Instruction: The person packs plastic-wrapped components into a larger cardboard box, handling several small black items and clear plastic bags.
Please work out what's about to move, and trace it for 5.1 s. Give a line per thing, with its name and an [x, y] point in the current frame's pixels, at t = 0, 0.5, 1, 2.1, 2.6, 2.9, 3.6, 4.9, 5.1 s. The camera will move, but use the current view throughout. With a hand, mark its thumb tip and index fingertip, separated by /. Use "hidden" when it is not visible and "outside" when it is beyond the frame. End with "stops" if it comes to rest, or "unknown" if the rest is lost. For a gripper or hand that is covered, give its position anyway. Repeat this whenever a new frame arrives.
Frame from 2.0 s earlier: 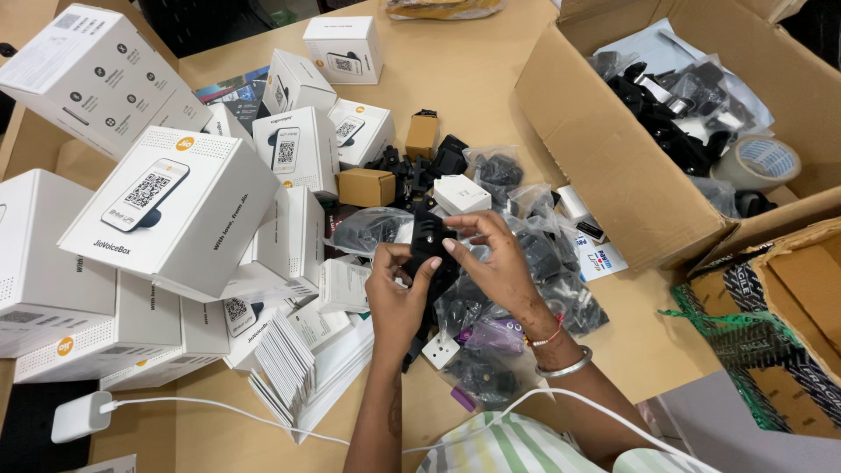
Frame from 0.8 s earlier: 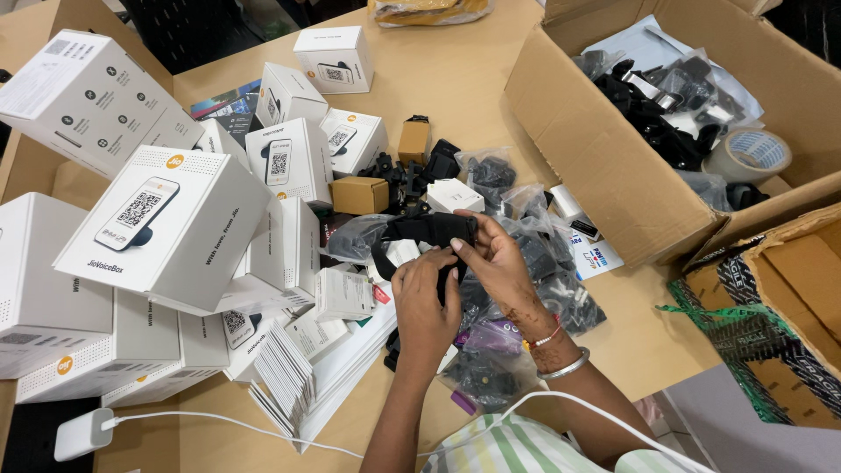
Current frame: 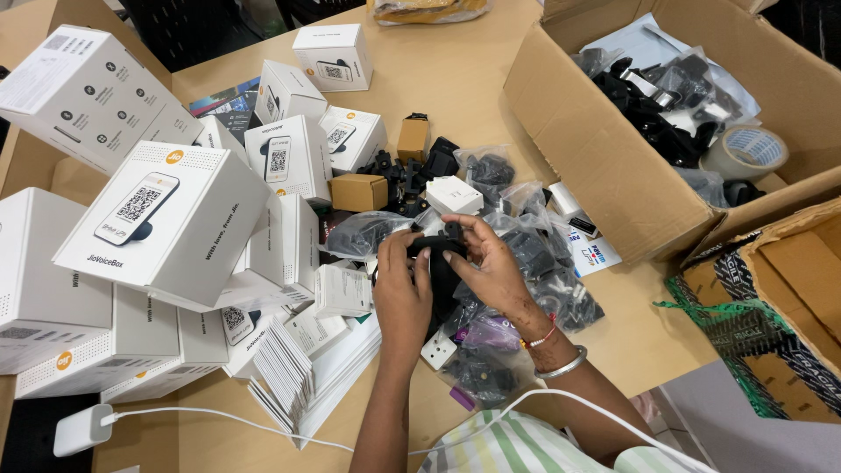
left hand: [425, 251]/[415, 236] [427, 261]/[422, 248] [420, 272]/[420, 255] [426, 269]/[424, 251] [435, 269]/[433, 248] [433, 269]/[420, 242] [426, 266]/[407, 238] [418, 269]/[401, 245] [415, 271]/[398, 248]
right hand: [445, 258]/[444, 220] [449, 253]/[446, 227] [451, 253]/[443, 240] [469, 254]/[451, 248] [457, 254]/[447, 250] [458, 253]/[446, 248] [450, 261]/[438, 256] [440, 277]/[446, 240] [436, 278]/[438, 248]

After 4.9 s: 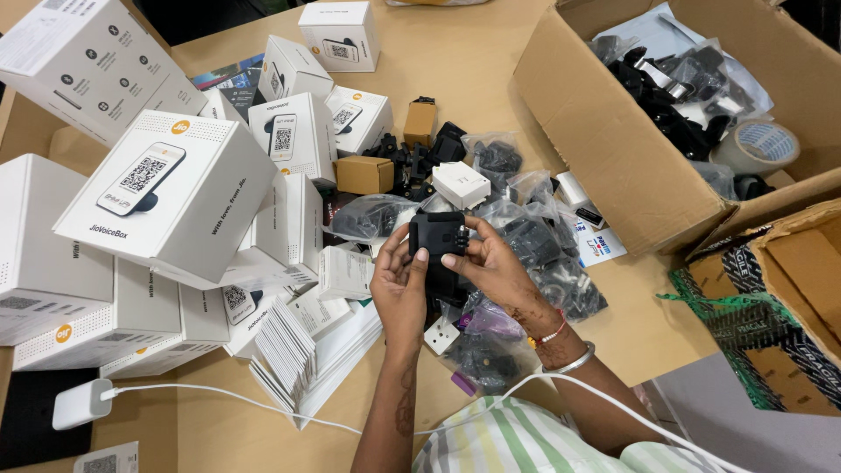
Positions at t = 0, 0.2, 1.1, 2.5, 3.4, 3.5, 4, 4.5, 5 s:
black strap with plastic camera mount: [438, 238] [435, 241] [425, 251] [417, 258] [417, 253] [418, 253] [425, 255] [457, 229] [438, 249]
left hand: [425, 250]/[409, 225] [422, 252]/[406, 228] [408, 252]/[406, 244] [414, 259]/[415, 253] [415, 252]/[411, 241] [416, 252]/[412, 241] [424, 259]/[417, 248] [403, 255]/[414, 237] [412, 257]/[397, 239]
right hand: [446, 259]/[453, 223] [443, 261]/[445, 231] [433, 274]/[456, 261] [440, 277]/[444, 271] [450, 259]/[446, 242] [450, 259]/[444, 245] [443, 274]/[442, 259] [473, 231]/[466, 230] [465, 251]/[465, 252]

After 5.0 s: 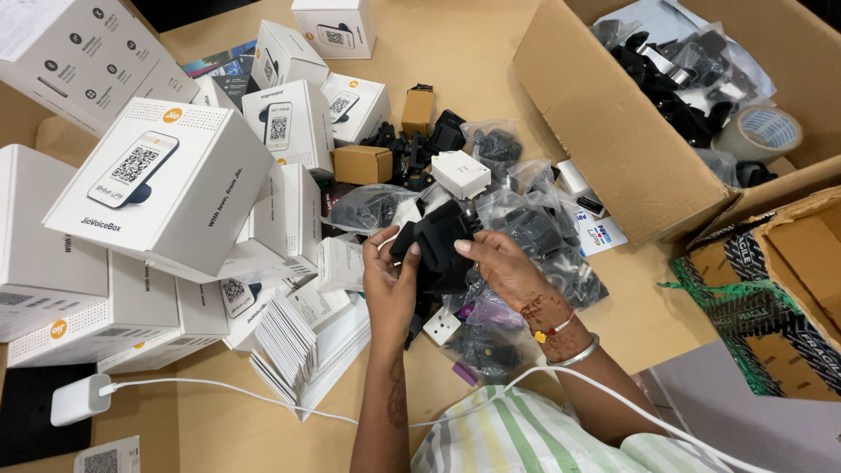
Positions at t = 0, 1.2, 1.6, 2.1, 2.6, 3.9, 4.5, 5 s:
black strap with plastic camera mount: [440, 239] [427, 249] [422, 244] [401, 236] [418, 238] [433, 244] [438, 252] [437, 255]
left hand: [414, 248]/[398, 230] [432, 252]/[426, 235] [425, 246]/[419, 232] [398, 239]/[392, 228] [416, 243]/[407, 224] [435, 257]/[436, 250] [407, 242]/[408, 226] [402, 241]/[404, 230]
right hand: [467, 241]/[467, 242] [441, 271]/[441, 258] [439, 263]/[442, 242] [441, 259]/[439, 226] [451, 249]/[449, 208] [443, 275]/[434, 223] [447, 280]/[445, 237] [447, 284]/[442, 229]

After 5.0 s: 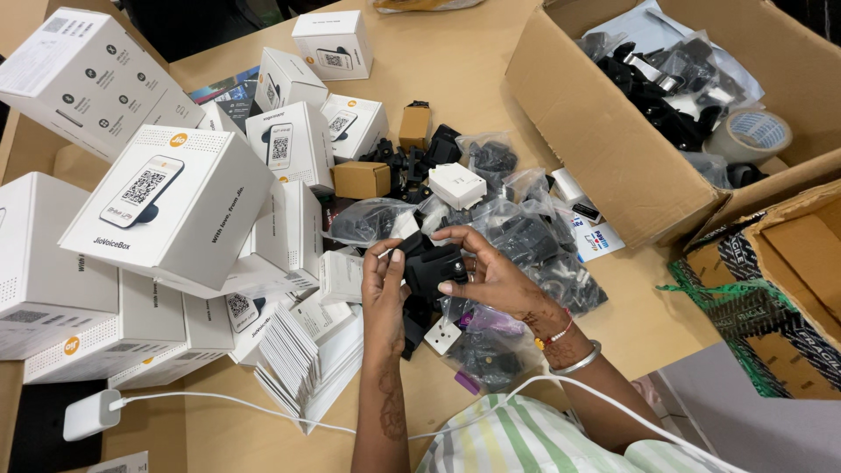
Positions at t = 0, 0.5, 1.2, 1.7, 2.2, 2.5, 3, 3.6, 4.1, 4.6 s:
black strap with plastic camera mount: [431, 265] [432, 265] [433, 257] [445, 258] [473, 250] [541, 224] [661, 109] [653, 21] [576, 44] [556, 70]
left hand: [397, 253]/[399, 243] [413, 267]/[403, 242] [431, 265]/[416, 244] [440, 265]/[424, 239] [459, 256]/[445, 238] [524, 232]/[510, 207] [594, 148]/[598, 122] [624, 84]/[624, 58] [614, 97]/[602, 88] [616, 100]/[605, 90]
right hand: [441, 292]/[434, 240] [442, 282]/[438, 251] [447, 279]/[451, 228] [455, 282]/[451, 244] [474, 271]/[473, 231] [544, 248]/[544, 207] [654, 128]/[670, 95] [656, 42]/[663, 6] [591, 46]/[575, 30] [574, 78]/[550, 61]

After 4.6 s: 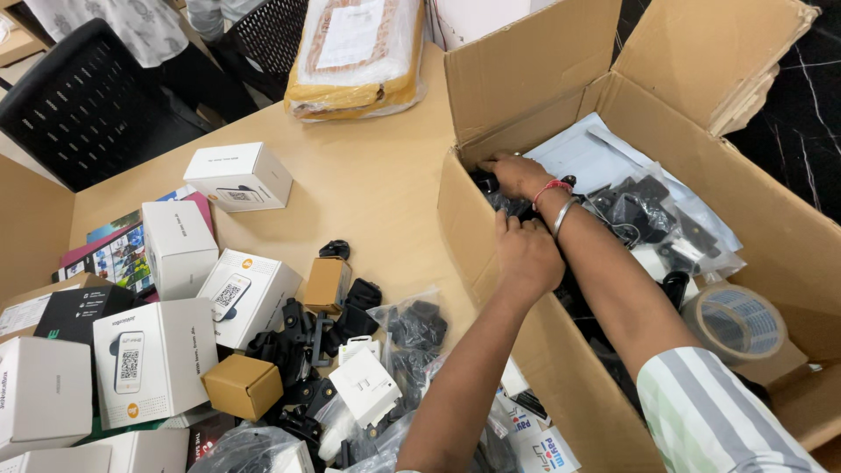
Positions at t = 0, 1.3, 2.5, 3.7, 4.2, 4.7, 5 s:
black elastic strap with buckle: [359, 309] [359, 309] [359, 309] [341, 297] [341, 320] [341, 334] [345, 331]
left hand: [545, 248]/[534, 227] [492, 369]/[498, 331] [306, 453]/[296, 420] [324, 424]/[325, 406] [327, 427]/[328, 418] stops
right hand: [509, 185]/[480, 164] [502, 209]/[494, 194] [325, 457]/[311, 446] [340, 322]/[344, 309] [341, 340]/[346, 327] [343, 347]/[354, 333] [335, 346]/[353, 331]

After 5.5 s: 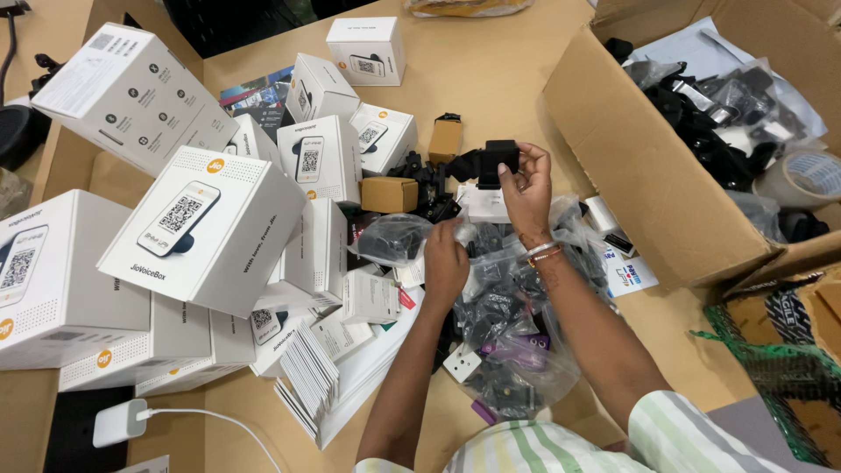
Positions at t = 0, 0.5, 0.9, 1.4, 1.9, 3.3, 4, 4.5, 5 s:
black elastic strap with buckle: [495, 162] [456, 279] [441, 307] [435, 292] [446, 295] [461, 302] [433, 323] [443, 313] [450, 313]
left hand: [454, 243]/[460, 219] [466, 276]/[450, 244] [444, 293]/[428, 283] [424, 278]/[412, 274] [435, 282]/[432, 278] [458, 312]/[447, 279] [452, 313]/[427, 280] [429, 305]/[429, 297] [424, 309]/[430, 313]
right hand: [501, 166]/[515, 147] [464, 270]/[460, 244] [458, 293]/[451, 272] [462, 288]/[455, 260] [466, 286]/[450, 260] [475, 275]/[460, 272] [460, 298]/[434, 297] [461, 288]/[446, 292] [455, 306]/[449, 295]

